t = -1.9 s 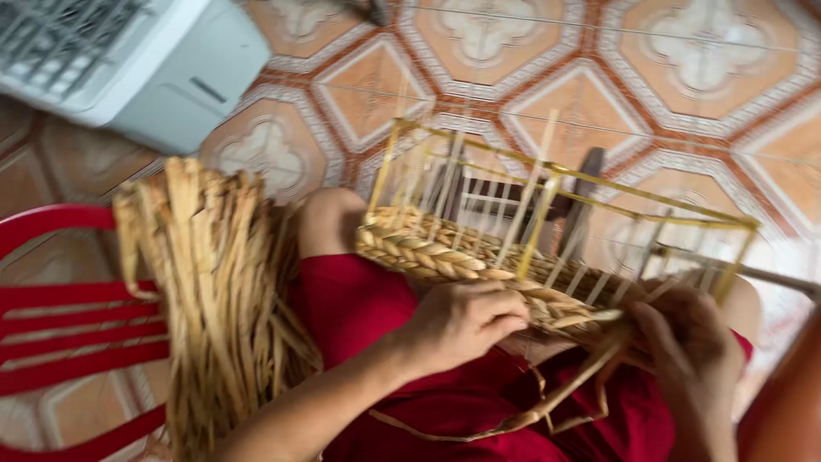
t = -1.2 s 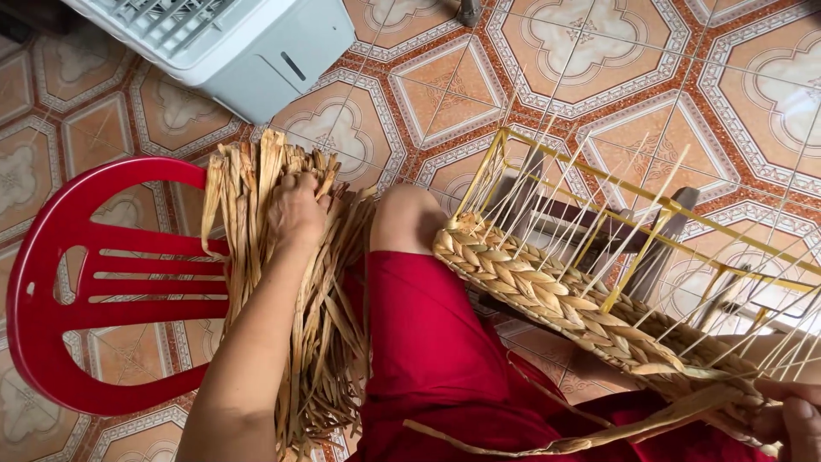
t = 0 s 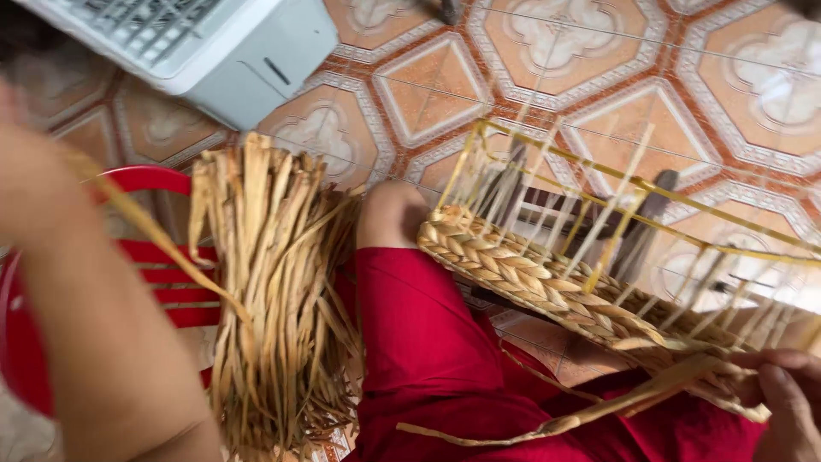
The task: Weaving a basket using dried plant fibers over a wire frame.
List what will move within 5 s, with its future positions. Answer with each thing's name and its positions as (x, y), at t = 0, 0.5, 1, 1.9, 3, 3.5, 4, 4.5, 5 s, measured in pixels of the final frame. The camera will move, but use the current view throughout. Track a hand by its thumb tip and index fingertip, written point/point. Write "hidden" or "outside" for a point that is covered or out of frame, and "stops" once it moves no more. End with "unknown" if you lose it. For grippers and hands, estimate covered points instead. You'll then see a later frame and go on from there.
partly woven basket on yellow wire frame: (616, 269) (598, 257) (603, 258) (598, 255) (598, 256) (613, 257) (603, 261) (609, 259) (619, 257)
long dried fiber strand: (160, 237) (515, 364) (632, 371) (498, 352) (555, 362) (595, 360) (522, 368) (581, 331) (589, 265)
left hand: (36, 55)/(63, 53) (736, 406)/(746, 397) (699, 339)/(692, 330) (655, 322)/(666, 317) (713, 346)/(706, 338) (677, 308)/(713, 256) (519, 283)/(511, 269) (640, 333)/(663, 311) (712, 346)/(684, 327)
right hand: (772, 374)/(764, 377) (714, 337)/(727, 333) (715, 380)/(729, 373) (718, 319)/(719, 309) (700, 323)/(690, 313) (677, 320)/(668, 305) (681, 314)/(693, 313) (716, 327)/(715, 313) (668, 316)/(681, 306)

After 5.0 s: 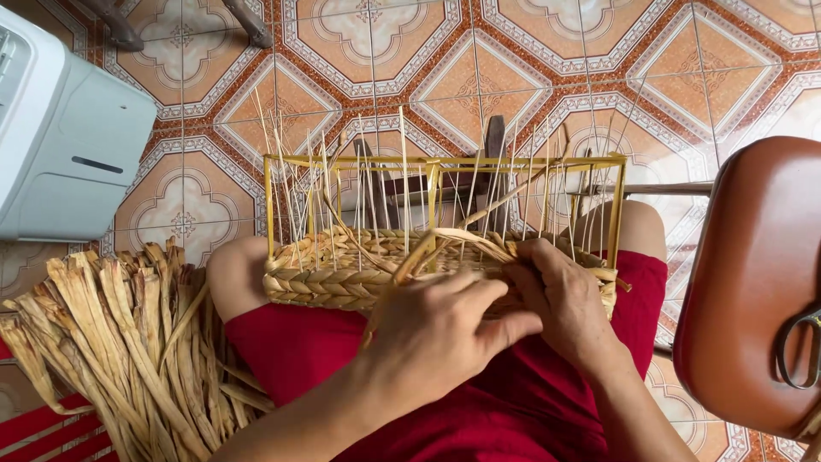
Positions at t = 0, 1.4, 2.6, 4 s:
long dried fiber strand: (417, 257) (369, 285) (366, 326) (452, 240)
left hand: (516, 303)/(495, 291) (488, 288)/(481, 252) (274, 297)/(247, 266) (479, 276)/(465, 281)
right hand: (514, 268)/(522, 255) (510, 277)/(499, 260) (509, 259)/(516, 237) (514, 268)/(514, 254)

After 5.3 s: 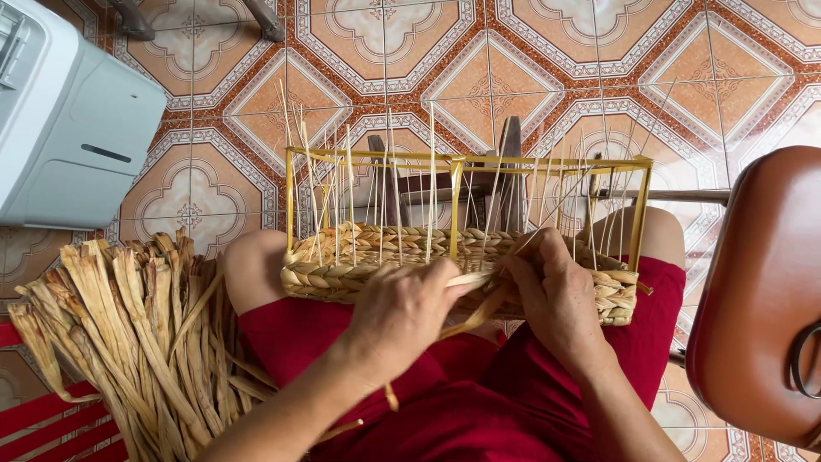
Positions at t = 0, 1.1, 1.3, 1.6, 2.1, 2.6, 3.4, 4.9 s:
long dried fiber strand: (443, 302) (398, 253) (405, 234) (360, 205) (436, 130) (460, 301) (433, 303) (405, 309)
left hand: (457, 289)/(442, 283) (466, 296)/(459, 280) (477, 250)/(479, 224) (409, 219)/(416, 183) (479, 235)/(485, 245) (452, 274)/(439, 225) (430, 304)/(419, 303) (379, 297)/(379, 308)
right hand: (512, 259)/(525, 260) (488, 263)/(492, 248) (493, 268)/(495, 254) (494, 271)/(495, 259) (499, 265)/(503, 255) (486, 268)/(480, 254) (479, 301)/(467, 262) (486, 276)/(476, 242)

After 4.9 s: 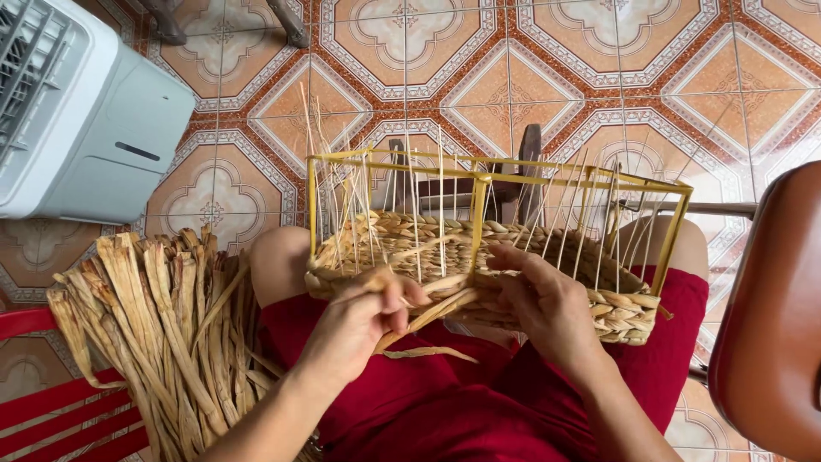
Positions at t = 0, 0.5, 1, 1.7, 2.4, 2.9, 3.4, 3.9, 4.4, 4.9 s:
partly woven basket on yellow wire frame: (488, 248) (494, 247) (500, 245) (496, 248) (494, 242) (498, 242) (496, 245) (499, 247) stops
long dried fiber strand: (423, 308) (406, 315) (406, 315) (441, 292) (501, 283) (416, 287) (340, 302) (404, 256) (349, 341) (387, 313)
left hand: (398, 295)/(398, 305) (300, 311)/(294, 279) (250, 334)/(236, 320) (416, 301)/(436, 283) (496, 305)/(485, 286) (381, 300)/(370, 281) (454, 340)/(435, 281) (374, 262)/(412, 263) (475, 340)/(466, 320) (338, 304)/(337, 288)
right hand: (505, 278)/(496, 244) (663, 269)/(678, 241) (664, 253)/(664, 227) (473, 296)/(469, 258) (490, 261)/(482, 247) (466, 271)/(461, 263) (496, 262)/(495, 251) (449, 276)/(452, 259) (460, 268)/(454, 262) (454, 270)/(458, 255)

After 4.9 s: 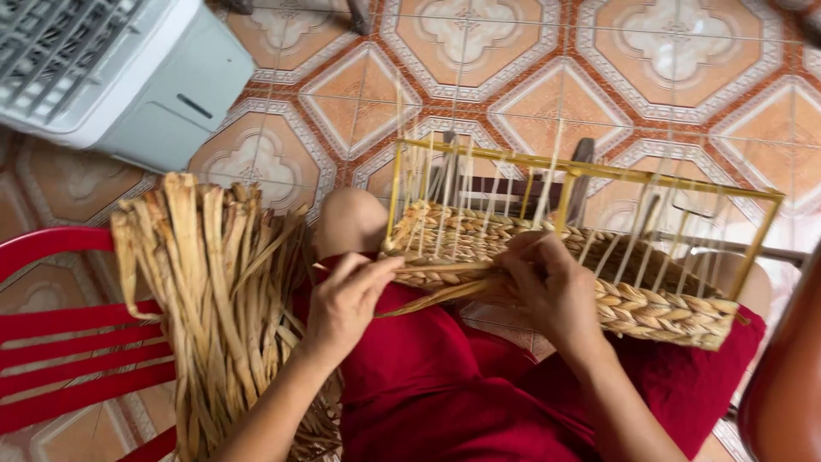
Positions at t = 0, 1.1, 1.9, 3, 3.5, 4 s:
partly woven basket on yellow wire frame: (571, 244) (549, 239) (534, 258) (569, 244) stops
long dried fiber strand: (436, 293) (425, 308) hidden hidden hidden hidden
long dried fiber strand: hidden (257, 245) (295, 342) (348, 318) (350, 306) (356, 329)
left hand: (391, 276)/(394, 259) (264, 234)/(262, 238) (333, 304)/(338, 298) (497, 291)/(494, 267) (502, 275)/(500, 256) (484, 301)/(489, 260)
right hand: (511, 261)/(517, 247) (562, 276)/(553, 265) (397, 309)/(393, 293) (514, 267)/(520, 259) (509, 302)/(516, 294) (514, 246)/(518, 242)

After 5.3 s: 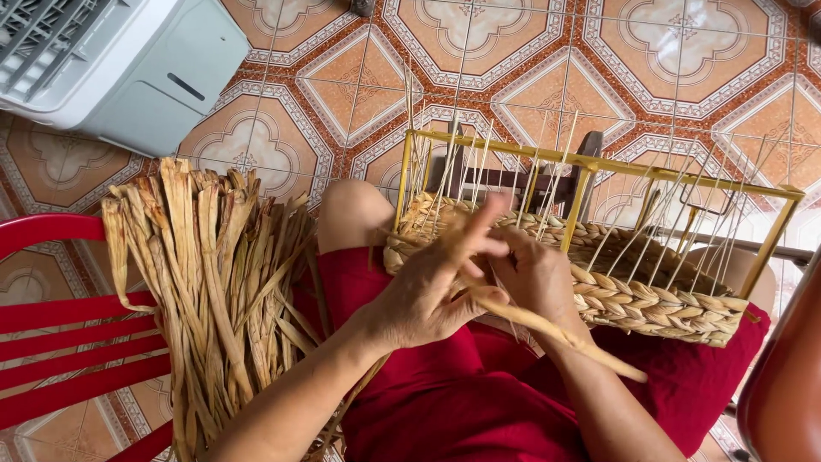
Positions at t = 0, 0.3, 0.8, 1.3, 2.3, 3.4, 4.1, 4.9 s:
long dried fiber strand: (378, 359) (396, 335) (417, 278) (375, 251) (298, 257) (366, 153) (392, 354) (223, 252)
left hand: (498, 288)/(489, 213) (424, 257)/(420, 239) (430, 258)/(430, 260) (460, 229)/(462, 227) (436, 261)/(415, 246) (436, 207)/(427, 190) (447, 274)/(448, 247) (354, 253)/(385, 234)
right hand: (492, 254)/(487, 246) (493, 250)/(498, 243) (474, 263)/(471, 243) (486, 247)/(489, 231) (475, 239)/(484, 232) (468, 246)/(476, 243) (457, 249)/(454, 240) (432, 269)/(437, 233)

